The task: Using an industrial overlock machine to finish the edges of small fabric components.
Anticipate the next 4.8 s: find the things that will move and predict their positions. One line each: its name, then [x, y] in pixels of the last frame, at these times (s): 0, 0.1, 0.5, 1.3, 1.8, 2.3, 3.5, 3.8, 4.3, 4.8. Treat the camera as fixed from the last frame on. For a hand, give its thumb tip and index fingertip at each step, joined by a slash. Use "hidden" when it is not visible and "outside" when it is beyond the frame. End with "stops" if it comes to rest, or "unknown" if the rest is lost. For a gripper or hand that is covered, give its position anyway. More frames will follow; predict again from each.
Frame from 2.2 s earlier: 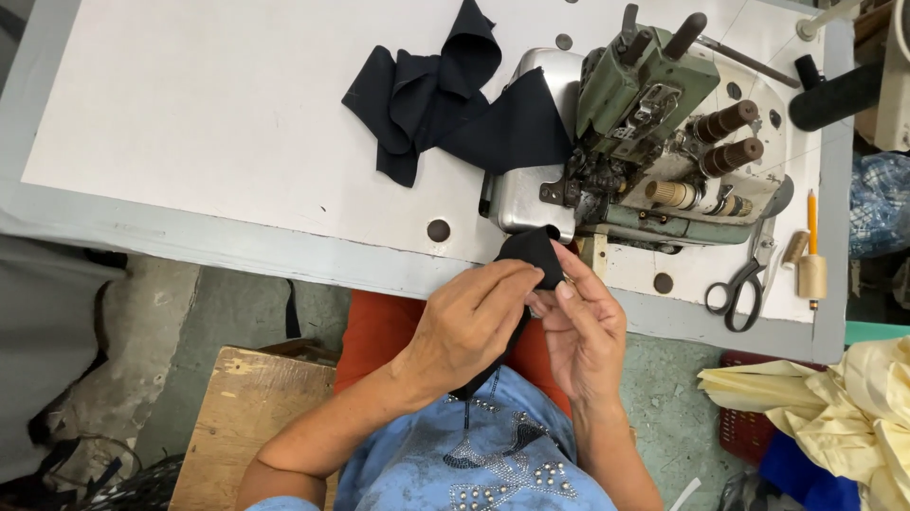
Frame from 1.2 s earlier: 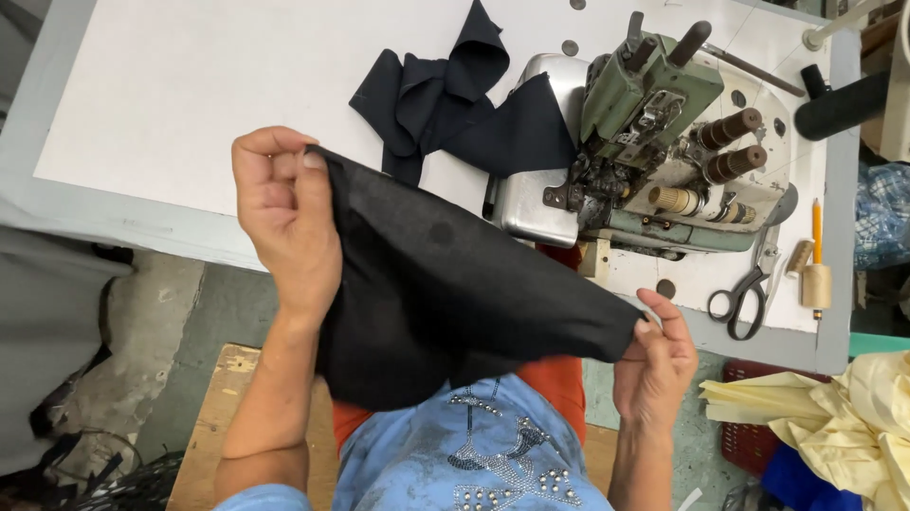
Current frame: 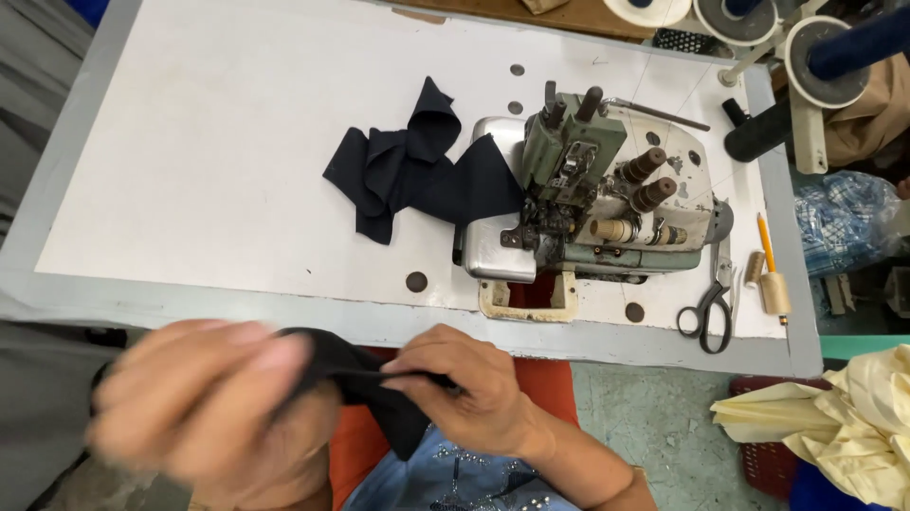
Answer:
large black fabric panel: [363, 380] [407, 349] [447, 348] [464, 346] [465, 351] [465, 345] [463, 350] [465, 351] [467, 334] [467, 304]
left hand: [321, 359]/[304, 313] [459, 238]/[477, 233] [507, 240]/[509, 249] [523, 258]/[520, 241] [530, 265]/[533, 253] [522, 253]/[522, 237] [514, 263]/[508, 247] [513, 266]/[507, 245] [511, 244]/[507, 221] [513, 207]/[505, 181]
right hand: [390, 375]/[402, 363] [431, 359]/[444, 338] [468, 366]/[472, 345] [495, 356]/[516, 373] [498, 362]/[516, 378] [504, 353]/[519, 370] [502, 360]/[516, 389] [500, 361]/[516, 392] [503, 356]/[526, 388] [508, 352]/[526, 382]

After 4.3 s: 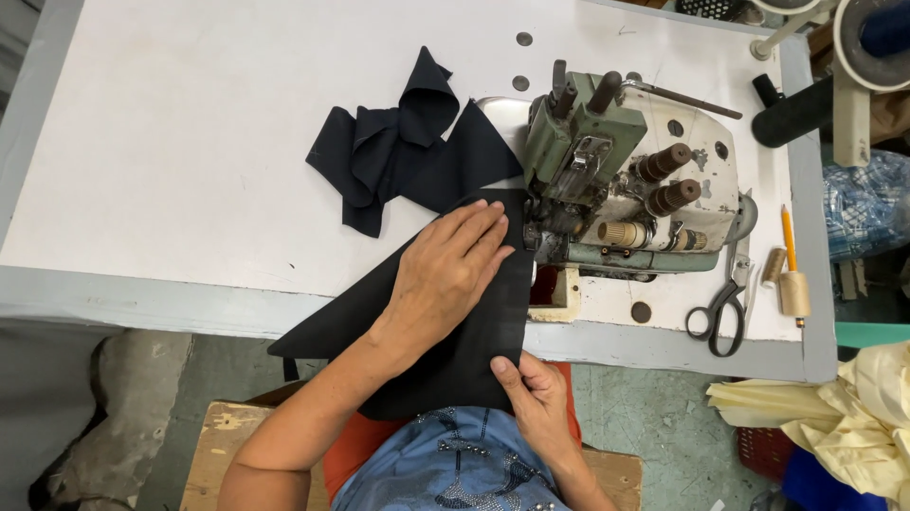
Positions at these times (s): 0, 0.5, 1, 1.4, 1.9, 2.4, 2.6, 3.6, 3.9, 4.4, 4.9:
large black fabric panel: [458, 341] [459, 308] [458, 282] [456, 260] [455, 244] [465, 265] [462, 240] [425, 211] [425, 207] [425, 193] [431, 170]
left hand: [507, 245]/[503, 220] [511, 204]/[503, 175] [509, 158]/[502, 132] [508, 126]/[501, 107] [505, 80]/[490, 89] [486, 176]/[514, 147] [475, 144]/[498, 123] [507, 270]/[507, 234] [506, 269]/[507, 232] [505, 238]/[506, 202] [510, 203]/[509, 165]
right hand: [497, 362]/[520, 395] [502, 357]/[521, 388] [499, 355]/[526, 389] [498, 350]/[540, 381] [493, 326]/[477, 356] [493, 303]/[477, 336] [493, 302]/[475, 336] [532, 308]/[525, 278] [531, 314]/[519, 286] [527, 314]/[515, 284] [513, 298]/[514, 256]

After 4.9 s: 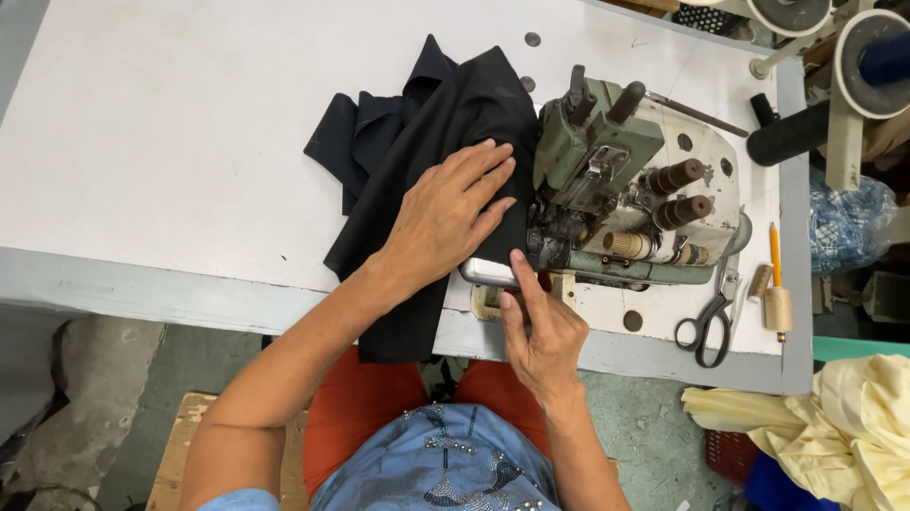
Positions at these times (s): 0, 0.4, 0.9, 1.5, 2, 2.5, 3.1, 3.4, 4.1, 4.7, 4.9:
large black fabric panel: [434, 163] [423, 145] [437, 182] [434, 196] [436, 209] [436, 209] [407, 222] [412, 220] [415, 210] [365, 174] [364, 173]
crumpled bunch of dark fabric pieces: [370, 132] [370, 132] [370, 132] [370, 132] [370, 132] [370, 132] [370, 132] [370, 132] [402, 106] [344, 70] [342, 69]
black-handled scissors: [717, 302] [717, 302] [712, 305] [712, 306] [740, 328] [704, 396] [536, 321] [535, 311] outside [838, 494] [814, 492]
left hand: [512, 202]/[513, 163] [510, 168]/[508, 130] [481, 141]/[482, 142] [461, 161]/[502, 146] [482, 141]/[490, 135] [470, 139]/[479, 123] [434, 159]/[450, 161] [429, 160]/[444, 163] [427, 153]/[395, 105] [356, 108]/[320, 107] [354, 112]/[317, 115]
right hand: [510, 298]/[514, 256] [502, 295]/[514, 250] [689, 335]/[705, 322] [695, 338]/[713, 313] [725, 397]/[754, 368] [726, 443]/[729, 459] [596, 400]/[570, 360] [574, 380]/[568, 349] [877, 495]/[858, 494] [727, 388]/[701, 386] [712, 371]/[701, 366]

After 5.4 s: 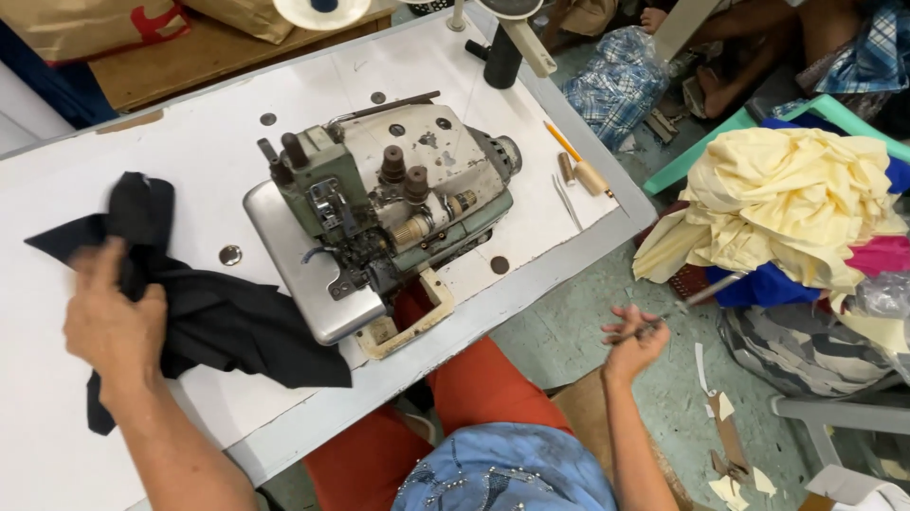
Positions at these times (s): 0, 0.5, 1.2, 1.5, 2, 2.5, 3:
large black fabric panel: [220, 315] [239, 405] [380, 354] [364, 362] hidden hidden hidden
crumpled bunch of dark fabric pieces: [121, 255] [152, 357] [337, 349] [320, 358] hidden hidden hidden
black-handled scissors: [680, 305] [618, 345] [369, 341] [371, 361] hidden hidden hidden
metal tweezers: [566, 203] [566, 203] [566, 203] [566, 203] [548, 211] [546, 257] outside
left hand: [149, 292]/[102, 247] [156, 380]/[142, 353] [423, 370]/[411, 358] [390, 374]/[376, 359] unknown
right hand: [635, 309]/[643, 319] [565, 351]/[583, 347] [455, 421]/[429, 369] [466, 434]/[453, 409] [564, 226]/[571, 229] [584, 264]/[587, 264] outside

